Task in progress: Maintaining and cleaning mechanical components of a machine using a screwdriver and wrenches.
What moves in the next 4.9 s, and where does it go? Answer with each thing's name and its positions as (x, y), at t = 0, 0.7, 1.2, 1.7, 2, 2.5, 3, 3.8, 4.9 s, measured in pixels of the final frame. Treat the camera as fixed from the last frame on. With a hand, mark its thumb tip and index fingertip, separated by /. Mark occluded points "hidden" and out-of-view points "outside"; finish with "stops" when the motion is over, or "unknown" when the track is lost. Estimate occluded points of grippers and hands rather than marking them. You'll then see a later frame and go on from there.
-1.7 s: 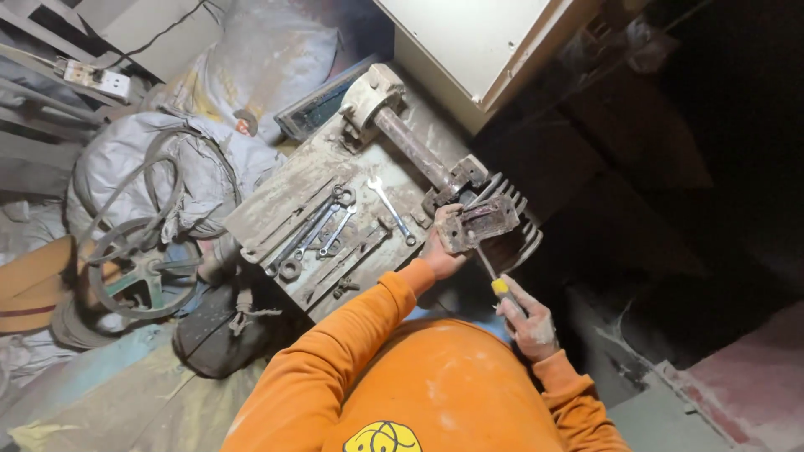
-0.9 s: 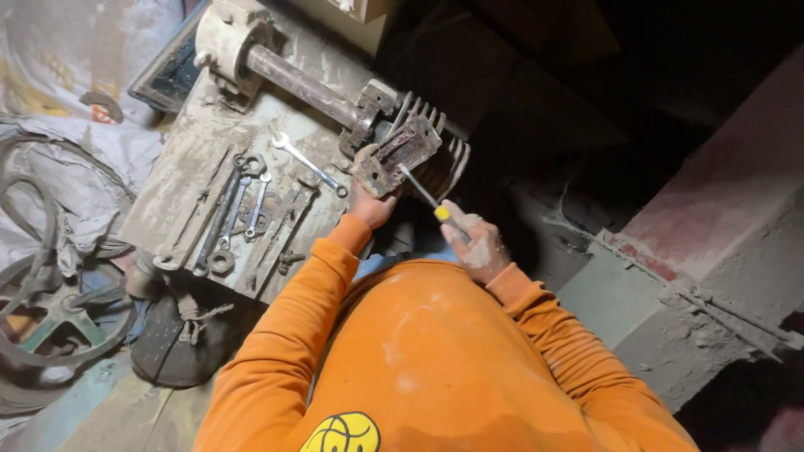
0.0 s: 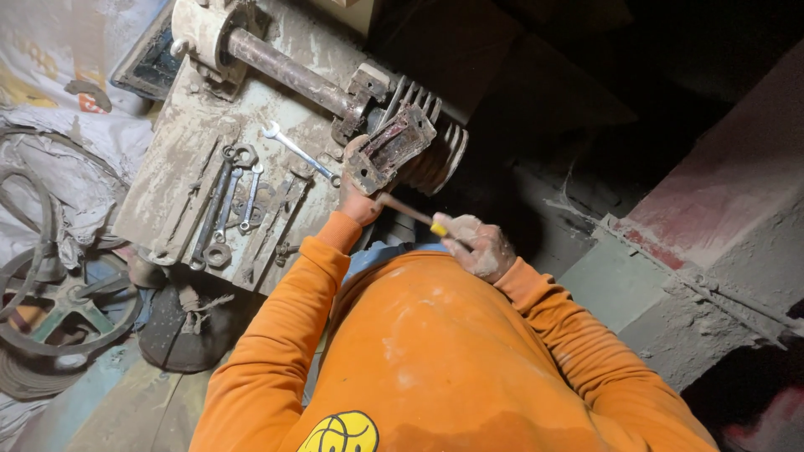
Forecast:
screwdriver with yellow and grey handle: (437, 229) (442, 226) (441, 224) (430, 215) (411, 198) (420, 203) (475, 187) (467, 173) (465, 177)
half-round metal bearing cap: (391, 148) (399, 141) (400, 138) (408, 144) (409, 148) (406, 154) (393, 158) (392, 153) (378, 171)
left hand: (395, 182)/(369, 136) (404, 167)/(378, 133) (390, 147)/(387, 130) (406, 174)/(385, 144) (414, 183)/(400, 153) (398, 185)/(383, 151) (403, 177)/(377, 144) (403, 179)/(376, 145) (394, 195)/(365, 164)
right hand: (447, 240)/(438, 214) (453, 240)/(444, 211) (452, 235)/(444, 208) (442, 229)/(434, 199) (424, 212)/(415, 183) (427, 216)/(418, 191) (480, 194)/(482, 169) (472, 184)/(469, 166) (475, 190)/(469, 164)

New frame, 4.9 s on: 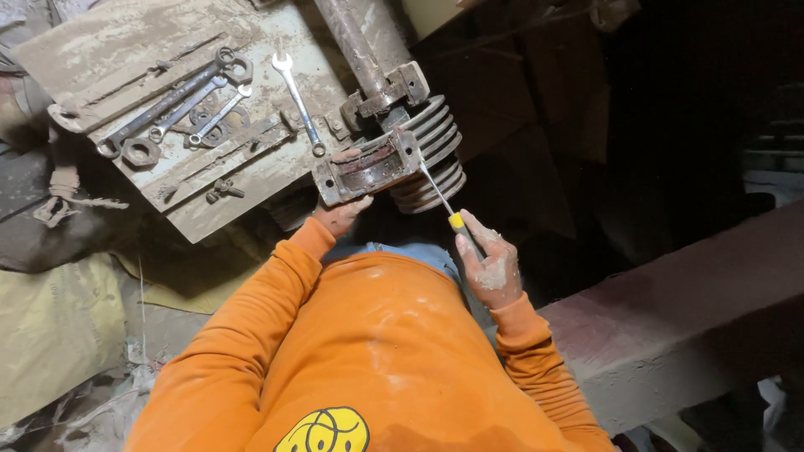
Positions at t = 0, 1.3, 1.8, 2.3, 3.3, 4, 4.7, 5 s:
screwdriver with yellow and grey handle: (456, 221) (454, 215) (456, 196) (454, 216) (425, 223) (433, 229) (448, 217) (464, 221)
half-round metal bearing cap: (368, 168) (371, 169) (373, 171) (375, 171) (400, 182) (399, 178) stops
left hand: (372, 200)/(359, 156) (383, 199)/(365, 157) (383, 200)/(366, 159) (383, 199)/(367, 158) (390, 199)/(387, 158) (388, 196)/(391, 156) (386, 197)/(390, 150) (388, 203)/(387, 148)
right hand: (460, 237)/(464, 211) (459, 225)/(459, 201) (458, 205)/(460, 181) (461, 234)/(460, 202) (433, 237)/(436, 221) (442, 239)/(442, 222) (461, 225)/(455, 211) (481, 228)/(472, 219)

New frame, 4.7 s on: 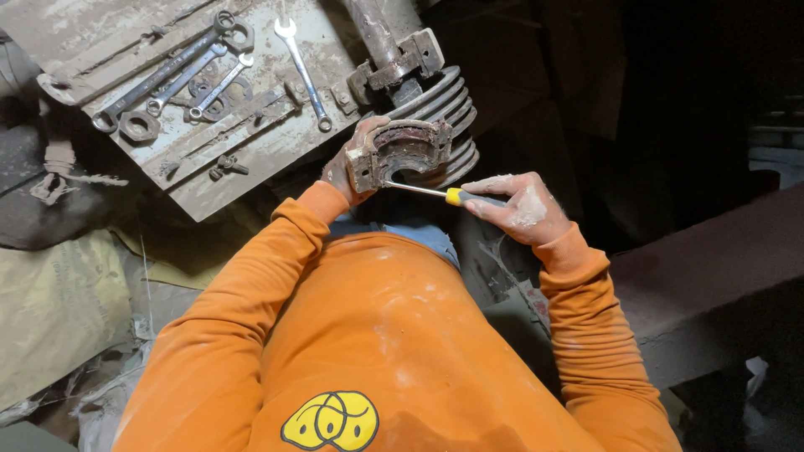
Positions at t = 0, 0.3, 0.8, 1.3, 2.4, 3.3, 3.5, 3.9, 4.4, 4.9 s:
screwdriver with yellow and grey handle: (454, 196) (471, 201) (485, 159) (471, 188) (456, 168) (547, 145) (512, 159) (497, 172) (507, 175) (514, 128)
half-round metal bearing cap: (398, 152) (399, 151) (398, 150) (404, 148) (414, 155) (415, 156) (417, 159) (411, 164) stops
left hand: (389, 174)/(394, 125) (391, 181)/(391, 122) (391, 169)/(391, 118) (399, 174)/(396, 119) (407, 181)/(400, 125) (406, 188)/(401, 134) (408, 187)/(401, 134) (392, 186)/(400, 149) stops
right hand: (467, 204)/(461, 189) (488, 208)/(479, 198) (482, 190)/(497, 164) (482, 205)/(490, 184) (465, 181)/(468, 166) (536, 183)/(551, 158) (520, 194)/(530, 165) (509, 182)/(515, 168) (515, 186)/(525, 174) (520, 156)/(528, 135)

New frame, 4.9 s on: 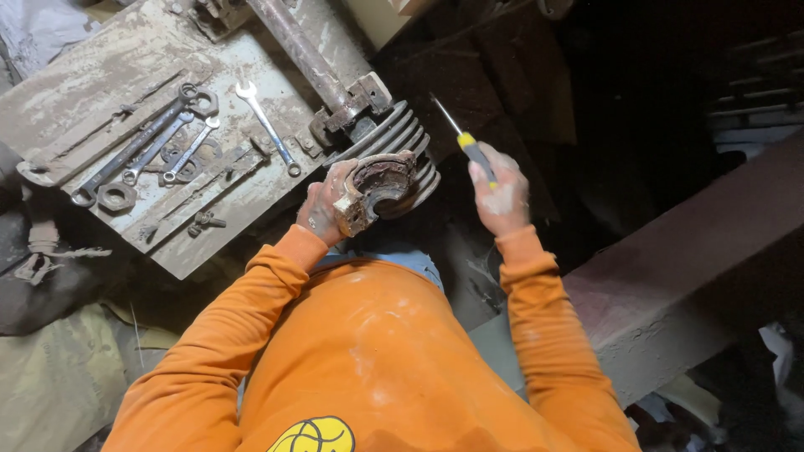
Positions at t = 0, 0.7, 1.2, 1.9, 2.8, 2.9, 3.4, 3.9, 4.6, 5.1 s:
screwdriver with yellow and grey handle: (465, 141) (468, 145) (481, 130) (446, 201) (430, 206) (436, 197) (428, 195) (431, 178) (435, 192) (415, 179)
half-round metal bearing cap: (377, 187) (377, 186) (376, 185) (366, 179) stops
left hand: (364, 212)/(360, 172) (368, 213)/(362, 173) (375, 208)/(355, 164) (371, 201)/(356, 160) (370, 201)/(347, 158) stops
right hand: (474, 165)/(479, 144) (480, 165)/(484, 149) (494, 145)/(501, 132) (447, 217)/(452, 200) (437, 214)/(438, 219) (438, 207)/(441, 214) (429, 212)/(437, 186) (434, 195)/(440, 195) (440, 201)/(443, 213) (415, 198)/(429, 192)

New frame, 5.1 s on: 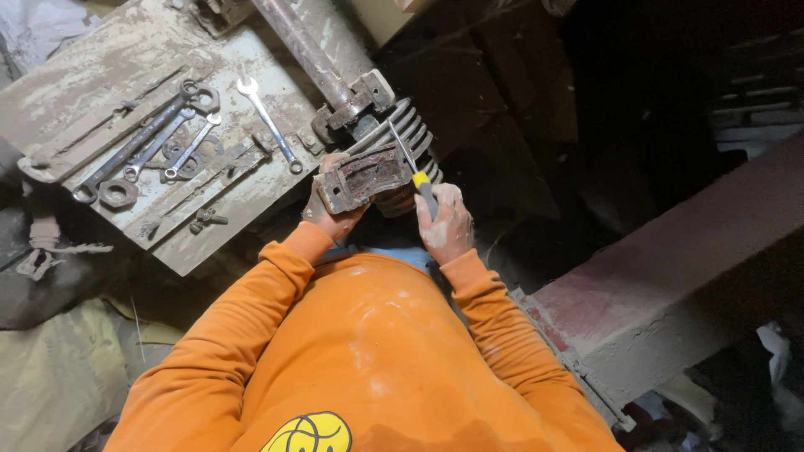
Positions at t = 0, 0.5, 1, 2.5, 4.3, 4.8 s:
screwdriver with yellow and grey handle: (420, 180) (463, 203) (456, 222) (392, 189) (435, 168) (422, 191)
half-round metal bearing cap: (366, 177) (363, 176) (369, 180) (380, 167) (377, 176) (384, 169)
left hand: (374, 199)/(350, 158) (374, 199)/(353, 159) (372, 198)/(356, 169) (382, 189)/(377, 181) (379, 197)/(363, 170) (363, 190)/(363, 166)
right hand: (420, 198)/(434, 192) (457, 223)/(475, 212) (453, 240)/(463, 221) (403, 207)/(402, 189) (439, 174)/(450, 162) (435, 201)/(440, 188)

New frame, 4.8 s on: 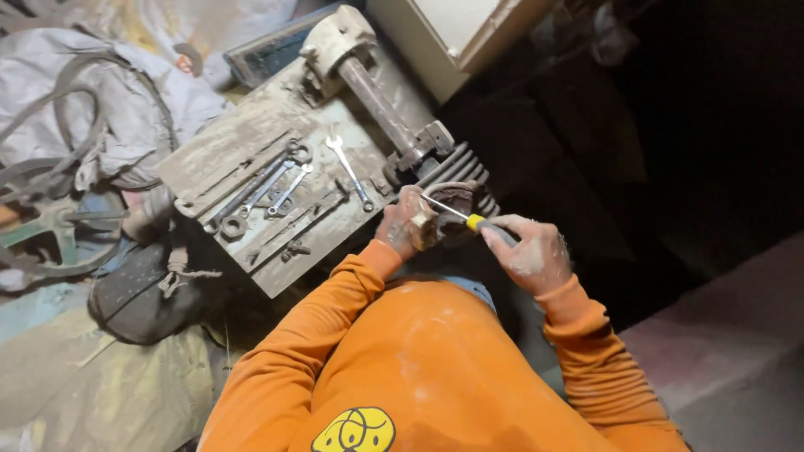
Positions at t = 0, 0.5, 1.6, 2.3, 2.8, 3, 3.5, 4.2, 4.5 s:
screwdriver with yellow and grey handle: (474, 222) (497, 217) (524, 204) (462, 233) (485, 220) (491, 211) (472, 248) (468, 249) (483, 240)
half-round metal bearing cap: (442, 213) (447, 220) (450, 218) (445, 219) (446, 213) (439, 218) (423, 209) stops
left hand: (423, 231)/(424, 211) (431, 242)/(430, 219) (420, 242)/(423, 220) (425, 234)/(430, 210) (401, 192)/(418, 195) (394, 197)/(414, 201) (437, 233)/(420, 226) (425, 225)/(418, 232) (425, 224)/(419, 234)
right hand: (485, 230)/(489, 220) (503, 231)/(511, 222) (527, 212)/(535, 204) (475, 244)/(480, 227) (495, 229)/(500, 218) (498, 224)/(505, 211) (473, 266)/(482, 253) (478, 255)/(479, 246) (482, 252)/(483, 243)

